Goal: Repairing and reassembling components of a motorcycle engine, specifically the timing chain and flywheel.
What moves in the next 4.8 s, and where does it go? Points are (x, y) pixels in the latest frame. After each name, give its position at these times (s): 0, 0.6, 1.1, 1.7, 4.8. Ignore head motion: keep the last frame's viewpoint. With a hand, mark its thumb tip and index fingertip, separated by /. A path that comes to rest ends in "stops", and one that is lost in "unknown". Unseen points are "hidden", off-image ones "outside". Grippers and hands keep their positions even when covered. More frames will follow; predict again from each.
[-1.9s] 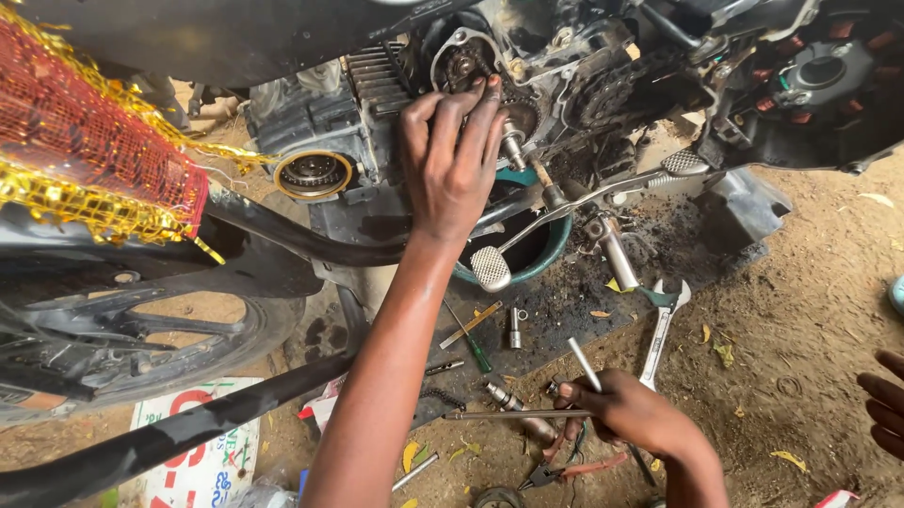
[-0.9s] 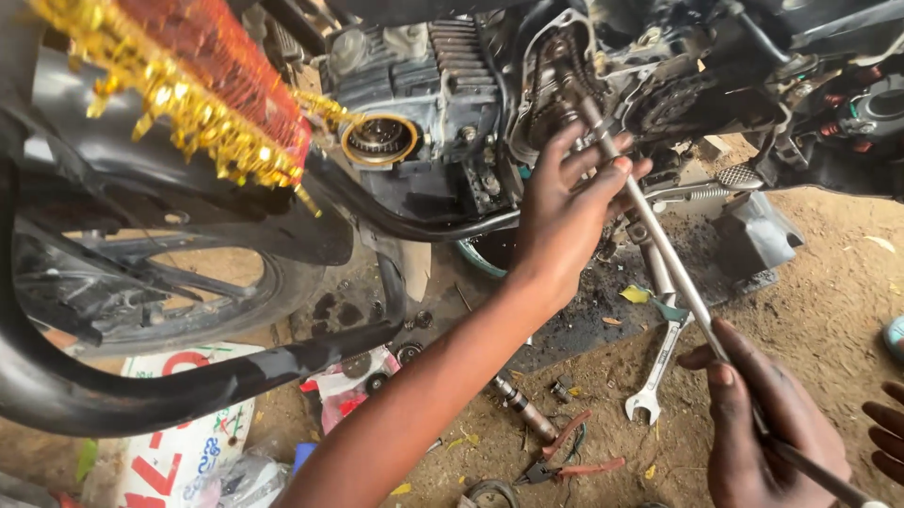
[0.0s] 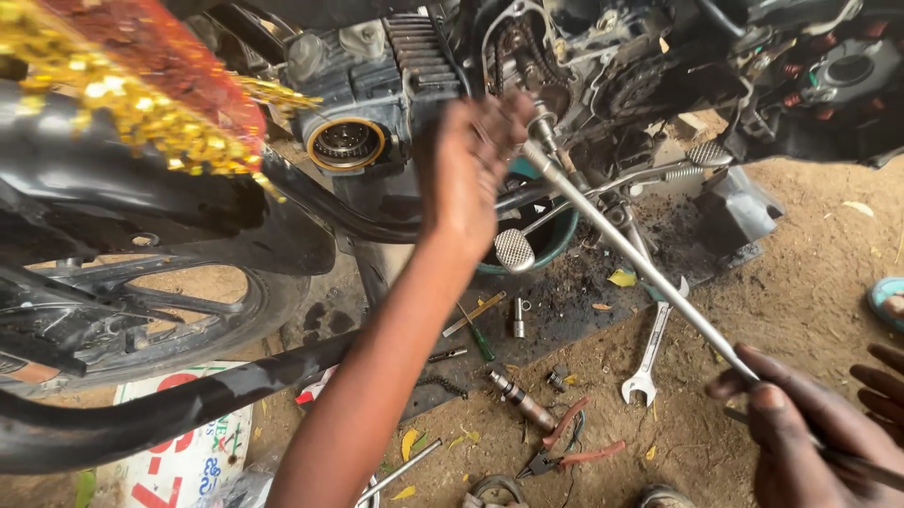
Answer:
T-handle socket wrench: (678, 301) (658, 243) (660, 229) (653, 264) hidden
left hand: (484, 107)/(504, 114) (559, 118)/(585, 111) (556, 120)/(582, 107) (557, 123)/(585, 126) (533, 404)/(519, 406)
right hand: (761, 389)/(752, 355) (672, 338)/(679, 306) (677, 372)/(672, 309) (620, 376)/(679, 291) unknown

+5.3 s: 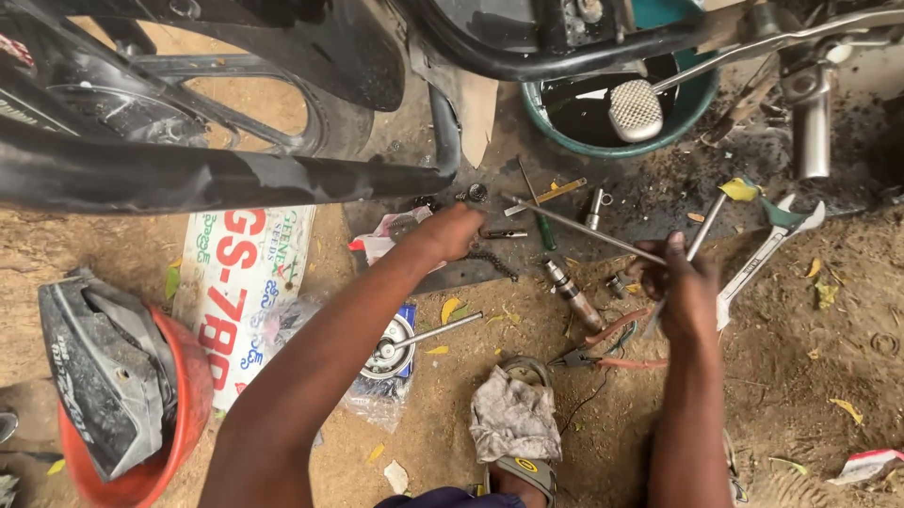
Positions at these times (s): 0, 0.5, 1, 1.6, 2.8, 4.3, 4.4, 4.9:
T-handle socket wrench: (614, 241) (567, 234) (568, 223) (592, 216) stops
round metal flywheel: (386, 346) (386, 346) (386, 346) (361, 350) (447, 353) (540, 386) (540, 383) (542, 367)
threaded flywheel puller with cross bar: (391, 346) (391, 346) (391, 346) (378, 354) (491, 352) (604, 426) (605, 426) (561, 404)
left hand: (460, 240)/(481, 229) (457, 229)/(479, 214) (451, 230)/(462, 209) (329, 365)/(309, 354) (445, 372)/(439, 320) (552, 451)/(547, 325) (558, 436)/(548, 322) (573, 404)/(547, 316)
right hand: (678, 238)/(644, 251) (608, 254)/(604, 248) (605, 251)/(609, 257) (348, 365)/(354, 356) (502, 378)/(484, 349) (562, 440)/(539, 404) (562, 437)/(541, 393) (565, 410)/(536, 367)

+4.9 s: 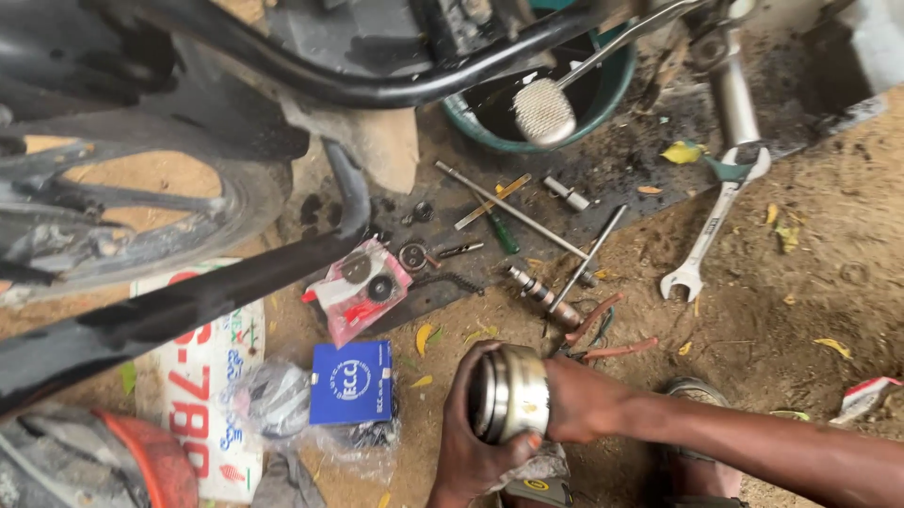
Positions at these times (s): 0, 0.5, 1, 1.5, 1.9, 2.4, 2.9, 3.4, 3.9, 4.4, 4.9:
round metal flywheel: (510, 397) (477, 411) (482, 395) (496, 390) (512, 398) (513, 398) (502, 405) (506, 403) (507, 404) (516, 407) (516, 412)
threaded flywheel puller with cross bar: (544, 424) (510, 412) (534, 401) (558, 396) (573, 407) (570, 403) (552, 401) (556, 392) stops
large open-ended spanner: (715, 223) (715, 223) (758, 230) (614, 264) (565, 298) (555, 311) (660, 397) (624, 383) (584, 350) (563, 337) (571, 352)
left hand: (534, 439)/(499, 346) (438, 407)/(467, 382) (484, 429)/(484, 371) (519, 430)/(487, 347) (533, 435)/(497, 351) (533, 424)/(500, 359) (526, 438)/(490, 368) (535, 436)/(489, 365) (535, 440)/(493, 364) (543, 443)/(500, 367) (551, 442)/(488, 382)
right hand: (541, 437)/(504, 397) (622, 271)/(622, 274) (727, 215)/(731, 220) (590, 249)/(581, 239) (553, 273)/(549, 262) (538, 306)/(535, 300) (616, 384)/(591, 357) (600, 376)/(584, 368) (568, 340)/(584, 340) (543, 331)/(546, 338) (562, 335)/(559, 346)

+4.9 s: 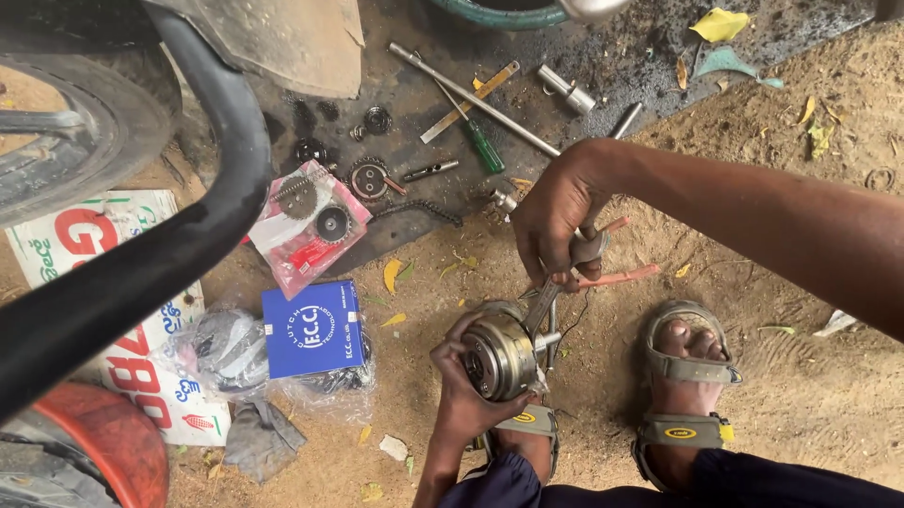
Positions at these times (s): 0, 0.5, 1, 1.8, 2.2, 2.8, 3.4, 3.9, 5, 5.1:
round metal flywheel: (497, 357) (496, 340) (492, 341) (508, 347) (500, 337) (495, 334) (505, 341) (483, 312) (485, 391) (471, 403)
threaded flywheel puller with cross bar: (545, 341) (544, 339) (539, 345) (550, 340) (538, 338) (538, 335) (548, 337) (542, 317) (536, 393) (525, 402)
large open-ended spanner: (558, 285) (554, 263) (547, 275) (588, 325) (581, 398) (575, 413) (585, 407) (566, 396) (610, 274) (625, 271)
left hand: (535, 391)/(467, 328) (534, 377)/(472, 334) (525, 392)/(469, 302) (531, 364)/(508, 315) (523, 351)/(495, 302) (479, 391)/(512, 292) (503, 383)/(521, 305) (509, 338)/(478, 271) (451, 403)/(495, 366) (437, 421)/(482, 369)
right hand: (561, 282)/(552, 289) (544, 267)/(556, 270) (543, 282)/(556, 275) (600, 336)/(596, 327) (576, 408)/(562, 370) (564, 424)/(553, 361) (563, 412)/(553, 367) (582, 433)/(558, 377) (626, 267)/(610, 248) (651, 268)/(622, 254)

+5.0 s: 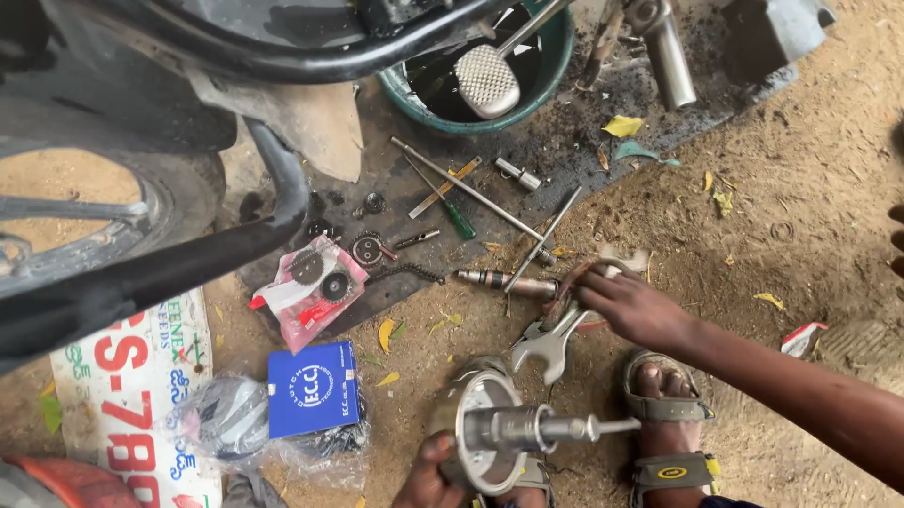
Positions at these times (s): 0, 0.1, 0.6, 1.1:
threaded flywheel puller with cross bar: (525, 429) (515, 435) (544, 419) (536, 395)
large open-ended spanner: (576, 316) (591, 315) (606, 307) (606, 307)
left hand: (449, 439)/(489, 410) (436, 452)/(476, 411) (500, 460)/(473, 364) (474, 443)/(485, 379)
right hand: (593, 313)/(576, 297) (616, 313)/(589, 303) (545, 439)/(529, 429) (554, 433)/(546, 388)

